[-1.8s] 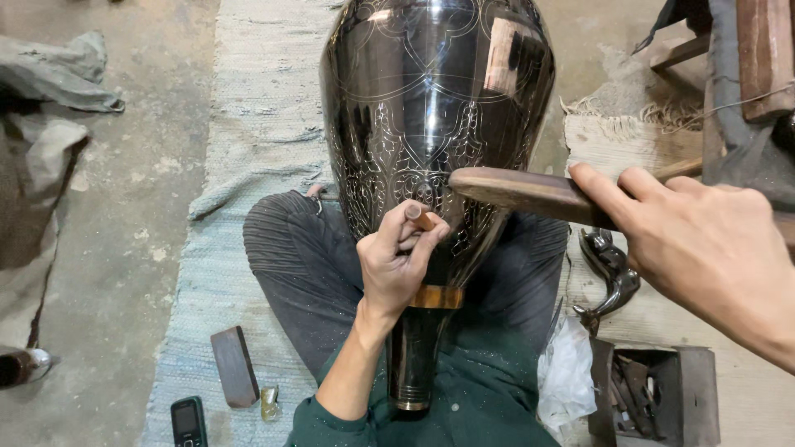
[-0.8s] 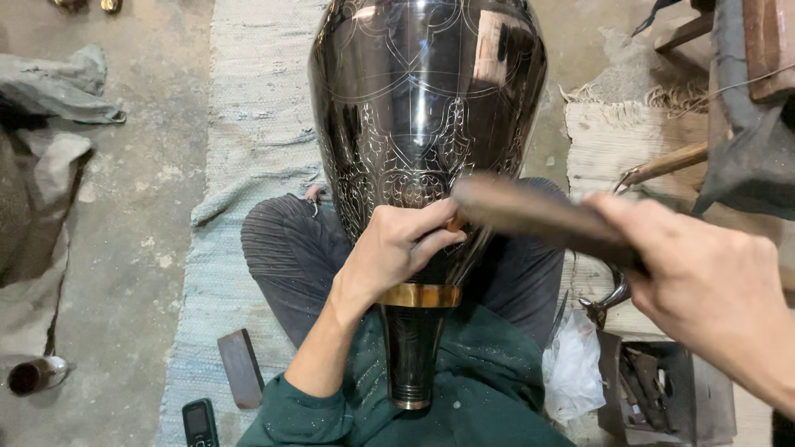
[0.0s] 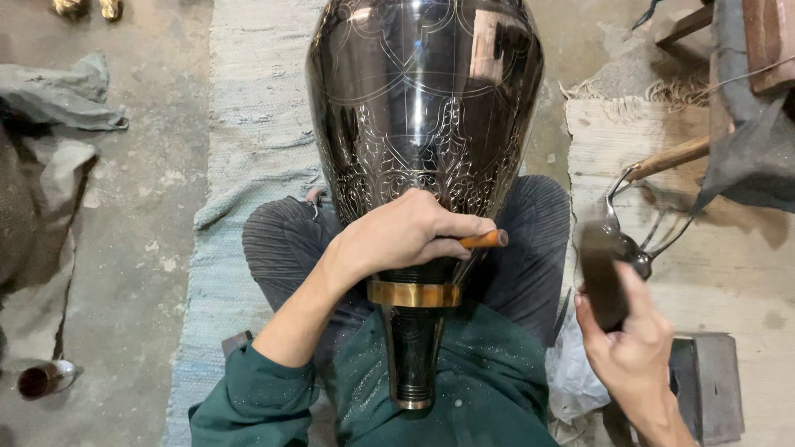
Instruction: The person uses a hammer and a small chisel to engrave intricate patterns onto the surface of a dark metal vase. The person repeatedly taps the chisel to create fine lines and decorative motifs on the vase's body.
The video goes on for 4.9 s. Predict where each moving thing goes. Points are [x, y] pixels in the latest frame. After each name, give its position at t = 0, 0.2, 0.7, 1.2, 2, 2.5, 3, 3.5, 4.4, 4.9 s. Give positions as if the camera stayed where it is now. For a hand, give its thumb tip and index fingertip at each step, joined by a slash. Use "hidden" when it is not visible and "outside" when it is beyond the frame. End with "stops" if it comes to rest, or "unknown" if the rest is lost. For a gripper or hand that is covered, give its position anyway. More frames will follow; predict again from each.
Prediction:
flat wooden mallet stick: [606, 292] [596, 303] [559, 287] [596, 241] [588, 229] [516, 188] [541, 182] [467, 230] [593, 204] [596, 201]
small orange-handled chisel: [475, 241] [478, 249] [472, 223] [447, 212] [441, 214] [379, 231] [406, 216] [418, 205] [441, 185] [455, 194]
left hand: [470, 256]/[500, 230] [469, 260]/[501, 240] [465, 240]/[501, 204] [449, 229]/[466, 186] [441, 230]/[455, 187] [409, 220]/[389, 207] [417, 225]/[404, 193] [398, 246]/[377, 232] [450, 203]/[446, 153] [460, 209]/[465, 162]
right hand: [583, 295]/[608, 274] [573, 304]/[599, 278] [554, 312]/[568, 266] [592, 261]/[601, 207] [593, 249]/[587, 191] [561, 176]/[483, 137] [603, 204]/[526, 137] [525, 218]/[441, 175] [617, 234]/[590, 168] [618, 223]/[591, 153]

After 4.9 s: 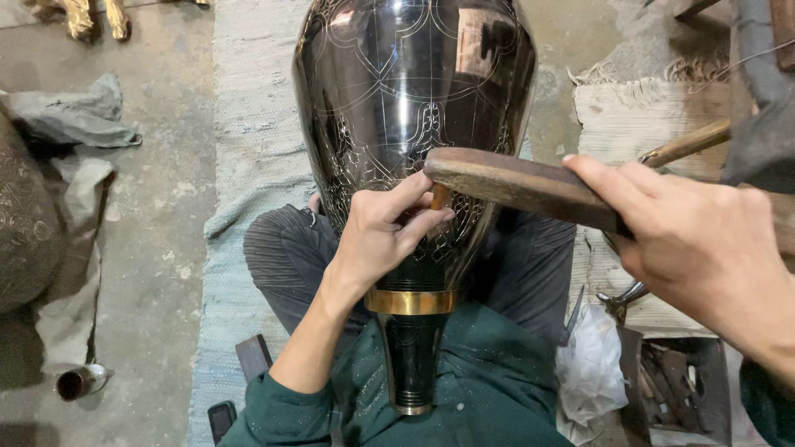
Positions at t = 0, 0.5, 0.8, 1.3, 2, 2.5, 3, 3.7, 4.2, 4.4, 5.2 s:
flat wooden mallet stick: [590, 201] [595, 221] [589, 236] [580, 255] [622, 259] [576, 258] [574, 198] [552, 187] [545, 196] [546, 192] [584, 212]
small orange-handled chisel: [439, 199] [454, 208] [461, 214] [464, 223] [464, 231] [419, 200] [427, 206] [422, 212] [411, 217] [412, 220] [405, 218]
left hand: [445, 213]/[445, 166] [455, 226]/[469, 178] [459, 235]/[473, 189] [458, 242]/[482, 205] [453, 248]/[489, 216] [432, 216]/[429, 176] [435, 220]/[432, 188] [434, 223]/[423, 204] [424, 223]/[413, 210] [424, 223]/[413, 217] [423, 224]/[408, 197]
right hand: [616, 224]/[581, 149] [611, 239]/[590, 177] [594, 257]/[589, 202] [582, 271]/[586, 218] [566, 275]/[602, 245] [565, 274]/[574, 225] [593, 216]/[591, 139] [589, 204]/[558, 130] [582, 201]/[547, 142] [576, 195]/[538, 144] [609, 219]/[556, 168]

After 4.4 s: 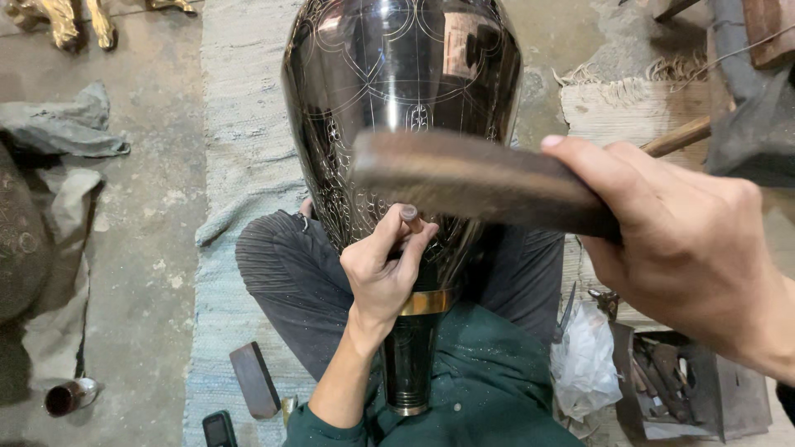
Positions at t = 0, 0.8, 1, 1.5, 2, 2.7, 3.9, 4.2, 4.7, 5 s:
flat wooden mallet stick: [547, 192] [583, 211] [566, 194] [570, 215] [566, 248] [583, 242] [581, 217] [540, 220] [549, 229] [577, 231]
small orange-handled chisel: [414, 223] [407, 222] [414, 225] [425, 228] [433, 218] [450, 226] [431, 224] [384, 250] [390, 244] [394, 239]
left hand: [425, 226]/[414, 220] [424, 228]/[409, 201] [425, 229]/[415, 209] [435, 234]/[426, 214] [437, 238]/[439, 197] [444, 245]/[460, 205] [437, 238]/[434, 213] [414, 238]/[400, 227] [416, 250]/[412, 242] [416, 240]/[398, 218]
right hand: [576, 195]/[537, 146] [607, 218]/[554, 169] [593, 218]/[561, 163] [597, 224]/[566, 168] [579, 267]/[556, 208] [590, 255]/[593, 200] [615, 238]/[573, 176] [584, 214]/[525, 162] [576, 221]/[517, 176] [621, 240]/[556, 188]

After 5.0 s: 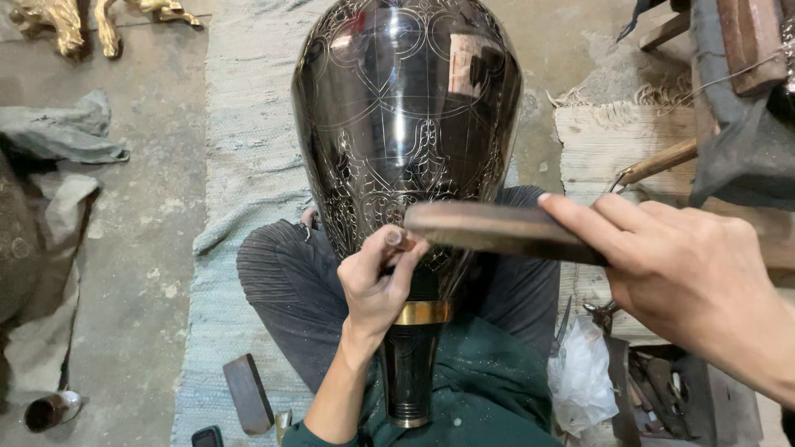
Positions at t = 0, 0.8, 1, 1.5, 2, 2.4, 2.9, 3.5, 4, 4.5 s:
flat wooden mallet stick: [578, 237] [593, 236] [602, 258] [608, 293] [564, 299] [585, 309] [563, 262] [627, 249] [656, 244] [603, 224]
small orange-handled chisel: [400, 243] [446, 234] [463, 233] [481, 250] [475, 256] [416, 218] [430, 214] [457, 225] [458, 228] [444, 226]
left hand: [421, 245]/[405, 222] [453, 243]/[455, 212] [465, 247]/[476, 216] [472, 264]/[496, 238] [468, 262]/[494, 239] [426, 232]/[419, 192] [440, 230]/[437, 188] [457, 246]/[475, 201] [454, 248]/[472, 207] [444, 248]/[443, 213]
right hand: [619, 246]/[558, 196] [626, 236]/[578, 195] [615, 277]/[595, 222] [571, 309]/[596, 269] [566, 312]/[583, 265] [529, 324]/[552, 300] [564, 284]/[574, 254] [614, 289]/[623, 240] [615, 294]/[629, 260] [611, 260]/[613, 208]

